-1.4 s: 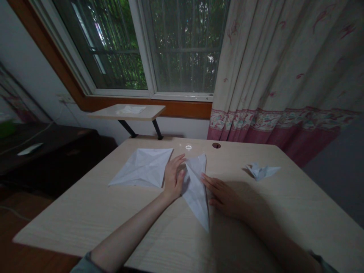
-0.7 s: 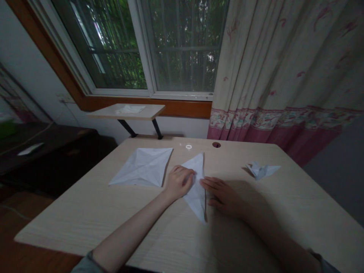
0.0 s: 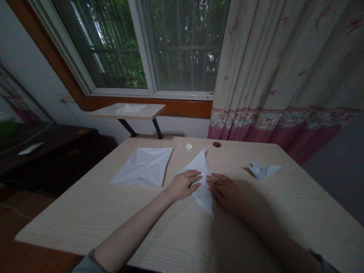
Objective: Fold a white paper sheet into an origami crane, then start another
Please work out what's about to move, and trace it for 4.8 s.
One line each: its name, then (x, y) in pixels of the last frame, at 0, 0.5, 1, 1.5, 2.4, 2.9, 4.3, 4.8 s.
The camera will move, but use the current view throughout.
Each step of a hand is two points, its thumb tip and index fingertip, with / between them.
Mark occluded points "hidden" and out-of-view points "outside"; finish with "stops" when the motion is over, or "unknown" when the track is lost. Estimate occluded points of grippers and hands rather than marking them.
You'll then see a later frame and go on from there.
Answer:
white origami paper sheet: (200, 181) (201, 182) (200, 178) (197, 176) (198, 175) (201, 175) (204, 180) (208, 183)
left hand: (200, 184)/(204, 180) (200, 185)/(204, 179) (199, 180)/(202, 174) (198, 177)/(199, 170) (198, 178)/(199, 171) (199, 183)/(203, 179) (184, 167)/(181, 153) (191, 169)/(184, 154)
right hand: (212, 189)/(205, 182) (210, 198)/(205, 182) (215, 188)/(208, 183) (219, 195)/(217, 193) (222, 183)/(220, 186) (220, 184)/(212, 179) (219, 187)/(208, 178) (227, 188)/(209, 178)

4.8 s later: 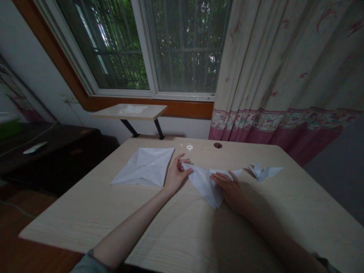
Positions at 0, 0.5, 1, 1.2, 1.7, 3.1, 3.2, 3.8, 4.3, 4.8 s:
left hand: (192, 169)/(185, 154) (190, 168)/(189, 164) (185, 168)/(191, 160) (197, 178)/(203, 171) (203, 188)/(207, 176) (207, 194)/(206, 176) (207, 193)/(206, 175) (203, 205)/(206, 178) (201, 190)/(201, 184) (198, 180)/(199, 181)
right hand: (228, 189)/(210, 179) (225, 187)/(209, 178) (223, 186)/(211, 177) (219, 186)/(211, 177) (218, 187)/(209, 177) (216, 184)/(215, 172) (215, 184)/(217, 172) (218, 181)/(218, 172) (221, 181)/(218, 173) (225, 177)/(219, 171)

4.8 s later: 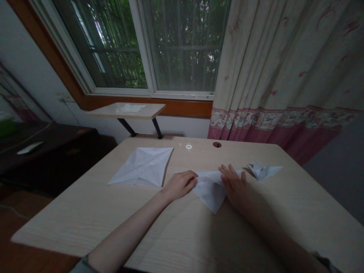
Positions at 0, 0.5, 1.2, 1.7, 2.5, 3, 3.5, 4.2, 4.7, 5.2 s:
white origami paper sheet: (210, 188) (211, 188) (210, 185) (203, 171) (206, 170) (208, 170) (208, 168) (208, 166) (209, 167) (209, 170)
left hand: (197, 180)/(198, 181) (196, 176)/(198, 174) (192, 170)/(193, 166) (186, 166)/(182, 159) (186, 175)/(195, 168) (201, 193)/(202, 177) (200, 184)/(199, 181) (196, 177)/(198, 177) (197, 177)/(199, 173) (200, 185)/(203, 173)
right hand: (224, 177)/(218, 170) (223, 177)/(223, 164) (223, 179)/(225, 167) (211, 195)/(202, 189) (221, 186)/(210, 179) (230, 185)/(217, 177) (220, 186)/(212, 180) (218, 186)/(212, 186) (222, 177)/(219, 176) (224, 174)/(231, 161)

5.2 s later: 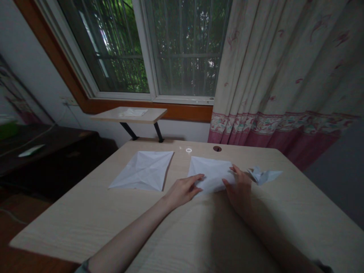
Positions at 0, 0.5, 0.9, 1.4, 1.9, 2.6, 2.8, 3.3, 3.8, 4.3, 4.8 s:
white origami paper sheet: (210, 174) (208, 177) (206, 179) (205, 181) (204, 181) (203, 178) stops
left hand: (201, 189)/(203, 177) (206, 197)/(208, 186) (205, 198)/(206, 180) (207, 208)/(204, 189) (209, 207)/(207, 190) (207, 204)/(213, 194) (207, 204)/(212, 194) (205, 202)/(209, 191) (205, 201)/(208, 189) (203, 197)/(208, 189) (203, 197)/(208, 190)
right hand: (224, 178)/(231, 166) (223, 181)/(226, 167) (216, 186)/(222, 167) (215, 185)/(222, 167) (216, 184)/(222, 167) (216, 184)/(221, 167) (217, 183)/(220, 169) (219, 184)/(223, 189) (221, 184)/(223, 189) (220, 187)/(220, 192) (218, 193)/(219, 196)

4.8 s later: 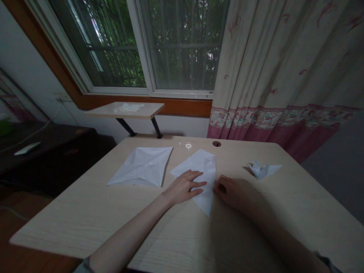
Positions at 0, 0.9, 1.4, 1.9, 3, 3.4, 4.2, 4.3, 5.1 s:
left hand: (202, 192)/(207, 185) (203, 192)/(207, 185) (202, 192)/(207, 184) (203, 192)/(207, 185) (202, 191)/(207, 185) (202, 191)/(207, 185) (202, 191)/(208, 184) (202, 191)/(208, 185) (204, 193)/(204, 191)
right hand: (217, 188)/(218, 191) (215, 198)/(213, 202) (214, 206)/(218, 213) (214, 211)/(218, 215) (220, 180)/(217, 185) (219, 180)/(216, 185) (219, 180)/(216, 185) (220, 180)/(217, 185) (221, 184)/(213, 180)

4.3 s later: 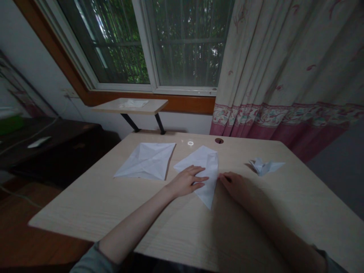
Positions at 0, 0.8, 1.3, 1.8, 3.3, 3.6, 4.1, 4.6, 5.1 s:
white origami paper sheet: (204, 169) (205, 168) (205, 167) (204, 162) (204, 163) (205, 162) (209, 165) (211, 168) (212, 171)
left hand: (203, 185)/(209, 180) (206, 187)/(206, 186) (209, 206)/(209, 184) (203, 178)/(199, 181) (201, 181)/(211, 177) (201, 178)/(209, 173) (198, 176)/(206, 172) (200, 177)/(204, 174) (202, 178)/(204, 174)
right hand: (221, 176)/(219, 180) (222, 180)/(215, 175) (224, 174)/(219, 176) (223, 173)/(221, 176) (220, 178)/(214, 170) (220, 178)/(216, 173) (219, 183)/(214, 184) (216, 184)/(211, 177) (215, 183)/(210, 180)

